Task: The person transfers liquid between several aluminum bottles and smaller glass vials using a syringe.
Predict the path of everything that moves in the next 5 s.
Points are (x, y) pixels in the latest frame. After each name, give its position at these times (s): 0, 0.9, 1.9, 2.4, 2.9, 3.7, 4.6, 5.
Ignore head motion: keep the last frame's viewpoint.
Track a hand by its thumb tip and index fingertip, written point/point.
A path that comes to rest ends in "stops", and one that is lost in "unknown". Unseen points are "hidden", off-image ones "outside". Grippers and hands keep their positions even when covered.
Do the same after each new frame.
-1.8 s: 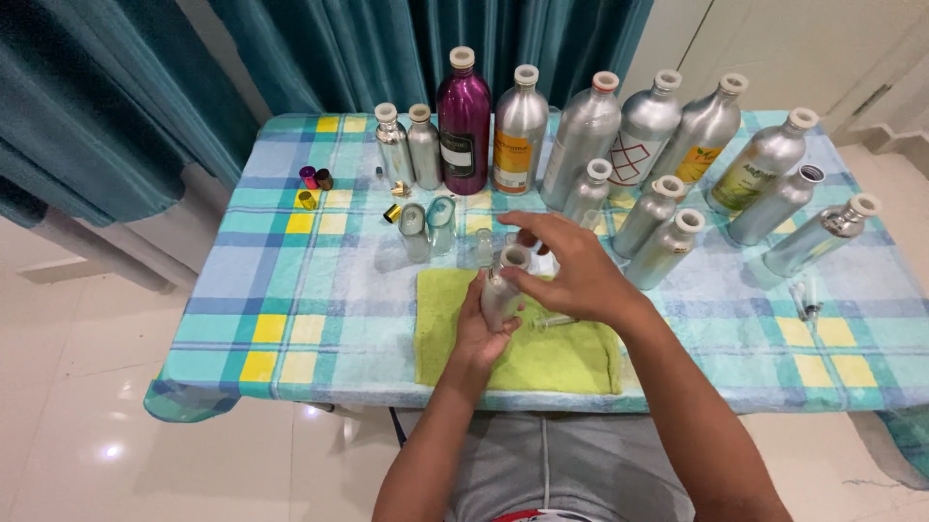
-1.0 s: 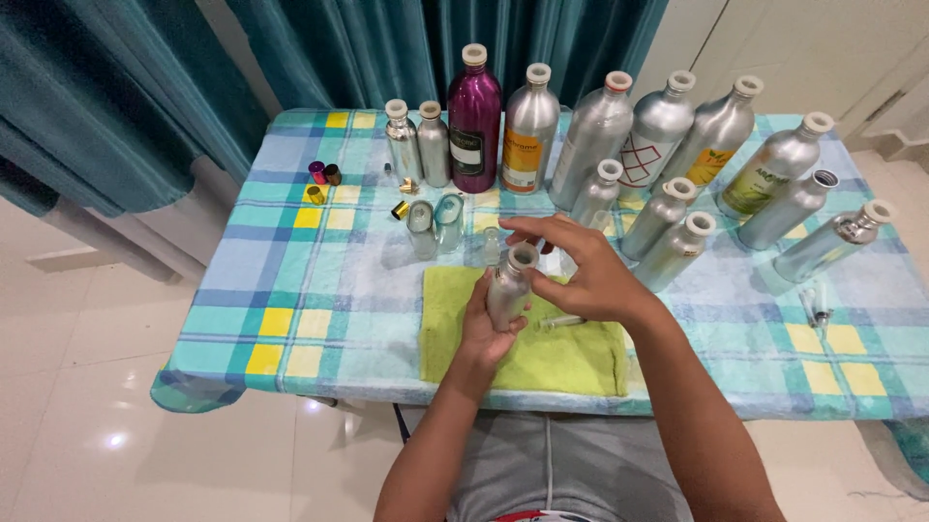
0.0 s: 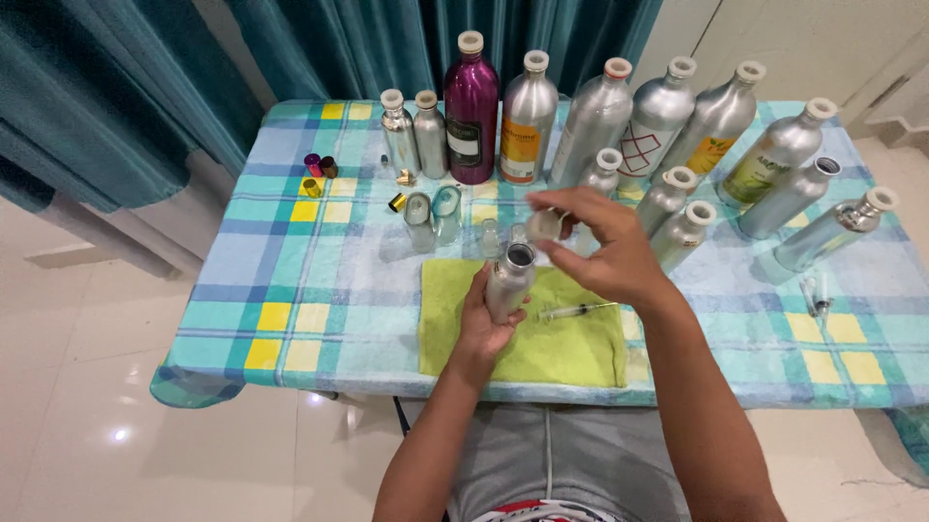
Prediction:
translucent plastic bottle stopper: (544, 226) (552, 286) stops
clear syringe with needle: (568, 310) hidden hidden (607, 234) (533, 267) (538, 269) stops
left hand: (488, 263)/(508, 275) (483, 262)/(499, 256) (484, 262)/(502, 269) (482, 266)/(501, 271) (490, 265)/(508, 271) (495, 266)/(505, 275) (496, 266)/(507, 280) (498, 268)/(509, 282)
right hand: (540, 242)/(529, 195) (507, 298)/(524, 253) (615, 295)/(598, 258) (609, 248)/(619, 201) (535, 282)/(521, 251) (545, 283)/(542, 273) (547, 279)/(565, 269) (547, 273)/(570, 255)

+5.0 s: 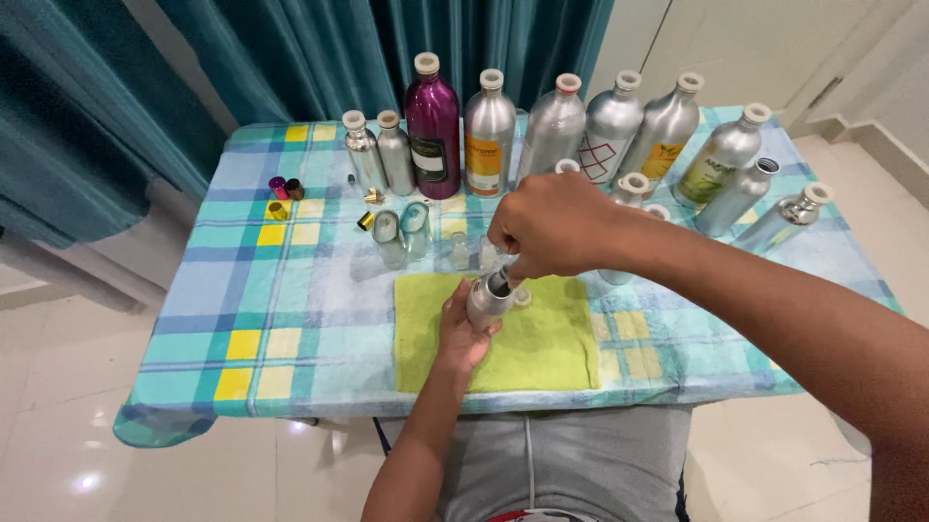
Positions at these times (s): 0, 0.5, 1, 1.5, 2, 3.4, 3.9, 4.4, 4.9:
translucent plastic bottle stopper: (521, 297) (521, 297) (521, 297) (521, 297) (521, 297) (537, 263) (505, 280) (518, 281) (506, 273)
clear syringe with needle: (507, 271) (511, 256) (624, 155) (668, 100) (620, 130) (543, 314) hidden hidden hidden
right hand: (512, 275)/(533, 256) (505, 276)/(507, 260) (710, 97)/(665, 87) (704, 28)/(654, 114) (624, 104)/(615, 120) (525, 274)/(546, 263) (506, 292)/(492, 261) (504, 290)/(515, 274) (499, 297)/(505, 226)

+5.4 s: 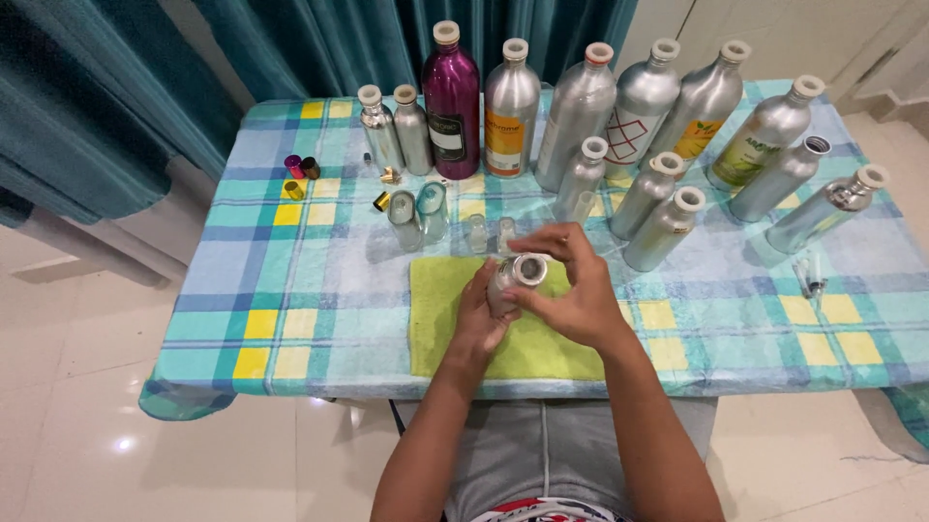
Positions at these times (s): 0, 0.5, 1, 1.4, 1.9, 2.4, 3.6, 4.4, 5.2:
translucent plastic bottle stopper: (530, 270) (523, 267) (527, 266) (518, 266) (515, 269) (520, 270) (523, 274) (517, 286) (519, 273)
right hand: (504, 295)/(529, 237) (502, 292)/(532, 243) (503, 276)/(520, 251) (512, 279)/(509, 243) (508, 286)/(505, 252) (504, 290)/(520, 254) (508, 288)/(513, 256) (505, 303)/(510, 266) (497, 279)/(508, 255)

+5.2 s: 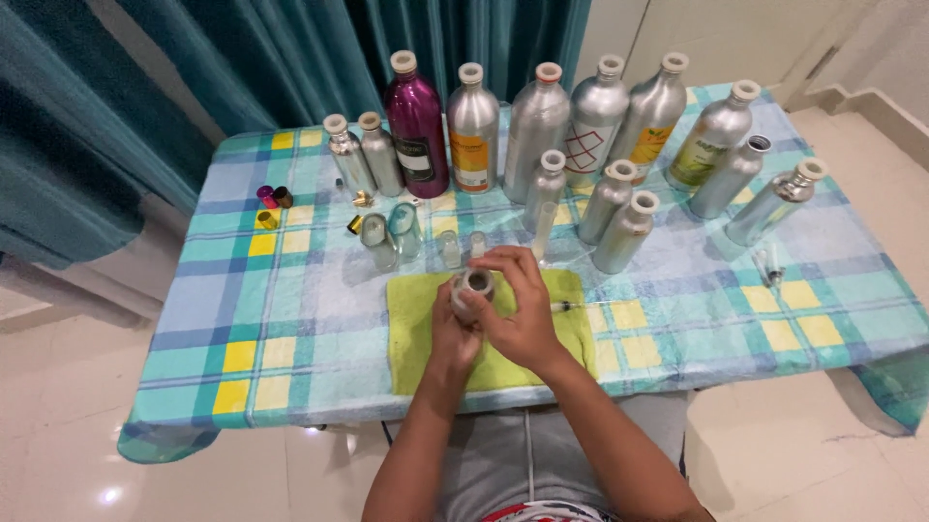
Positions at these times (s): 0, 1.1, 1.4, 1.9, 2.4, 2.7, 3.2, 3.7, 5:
small aluminum bottle: (469, 296) (659, 292) (659, 294) (648, 307) stops
translucent plastic bottle stopper: (479, 281) (685, 262) (687, 267) (677, 280) stops
small aluminum bottle: (624, 235) (624, 235) (624, 235) (624, 235) (618, 233) (549, 285) (479, 312) (473, 306) (470, 303)
translucent plastic bottle stopper: (644, 202) (644, 202) (644, 202) (644, 202) (641, 196) (579, 239) (483, 294) (480, 287) (472, 287)
left hand: (453, 275)/(464, 279) (461, 281)/(471, 313) (464, 281)/(471, 310) (467, 282)/(473, 310) (468, 284)/(476, 307) (469, 283)/(483, 301) (448, 288)/(465, 295) (459, 285)/(474, 288) (457, 280)/(469, 285)
right hand: (463, 289)/(473, 265) (659, 264)/(677, 259) (658, 269)/(672, 265) (638, 268)/(668, 266) (620, 211)/(639, 194) (560, 266)/(564, 230) (462, 311)/(477, 283) (462, 303)/(485, 277) (471, 294)/(481, 235)

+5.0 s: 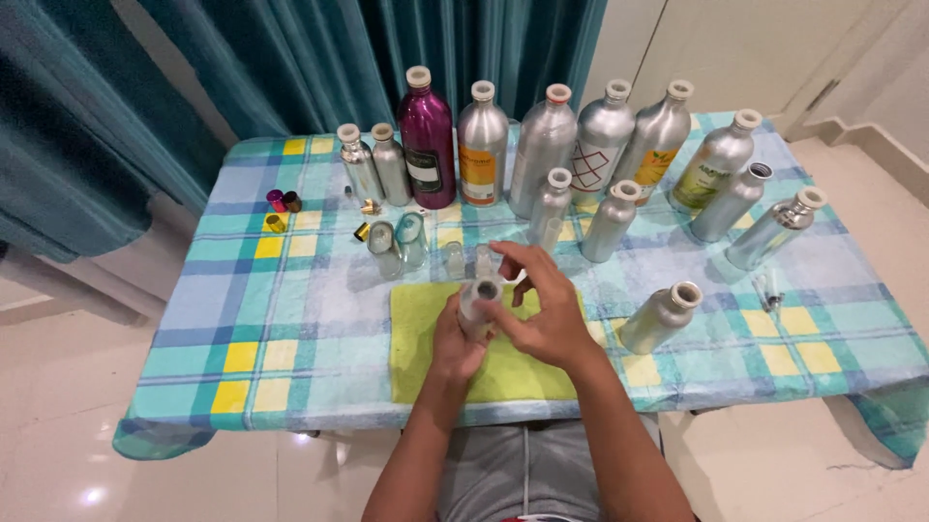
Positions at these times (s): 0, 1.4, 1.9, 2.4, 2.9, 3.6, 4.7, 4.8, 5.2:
clear syringe with needle: (548, 318) (548, 318) (548, 318) (545, 314) (539, 300) (536, 309) (510, 302) stops
translucent plastic bottle stopper: (488, 290) (484, 285) (531, 274) (521, 302) stops
right hand: (482, 300)/(495, 242) (484, 301)/(494, 242) (526, 291)/(525, 256) (549, 321)/(536, 294) (535, 311)/(514, 283) (531, 315)/(541, 299) (500, 316)/(508, 308) (502, 314)/(509, 310) (498, 313)/(503, 304)

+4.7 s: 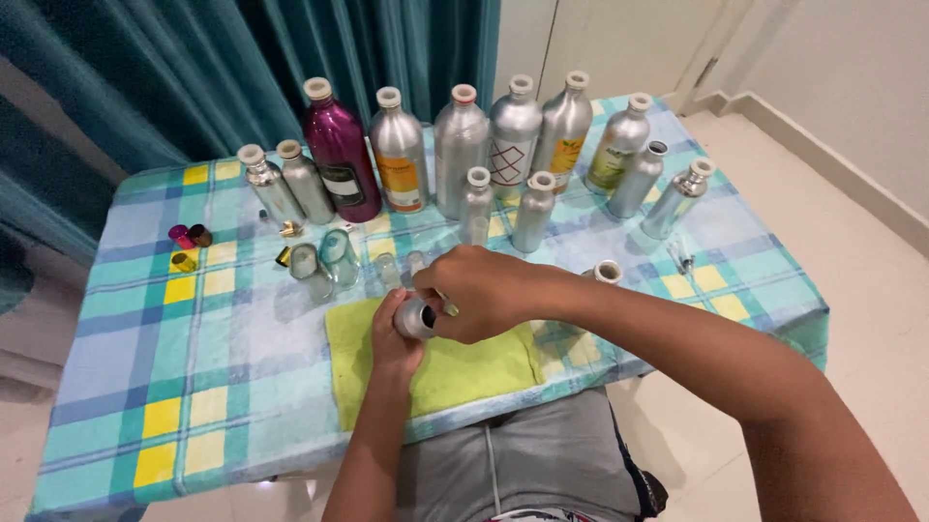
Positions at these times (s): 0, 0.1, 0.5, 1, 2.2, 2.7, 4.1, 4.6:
clear syringe with needle: (447, 306) (452, 307) (451, 303) (446, 305) (449, 312) (459, 313) (548, 122) (523, 130)
right hand: (437, 322)/(444, 312) (439, 320)/(445, 315) (435, 319)/(439, 310) (446, 324)/(448, 318) (455, 315)/(460, 316) (465, 315)/(492, 305) (587, 45)/(533, 136) (516, 93)/(519, 144)

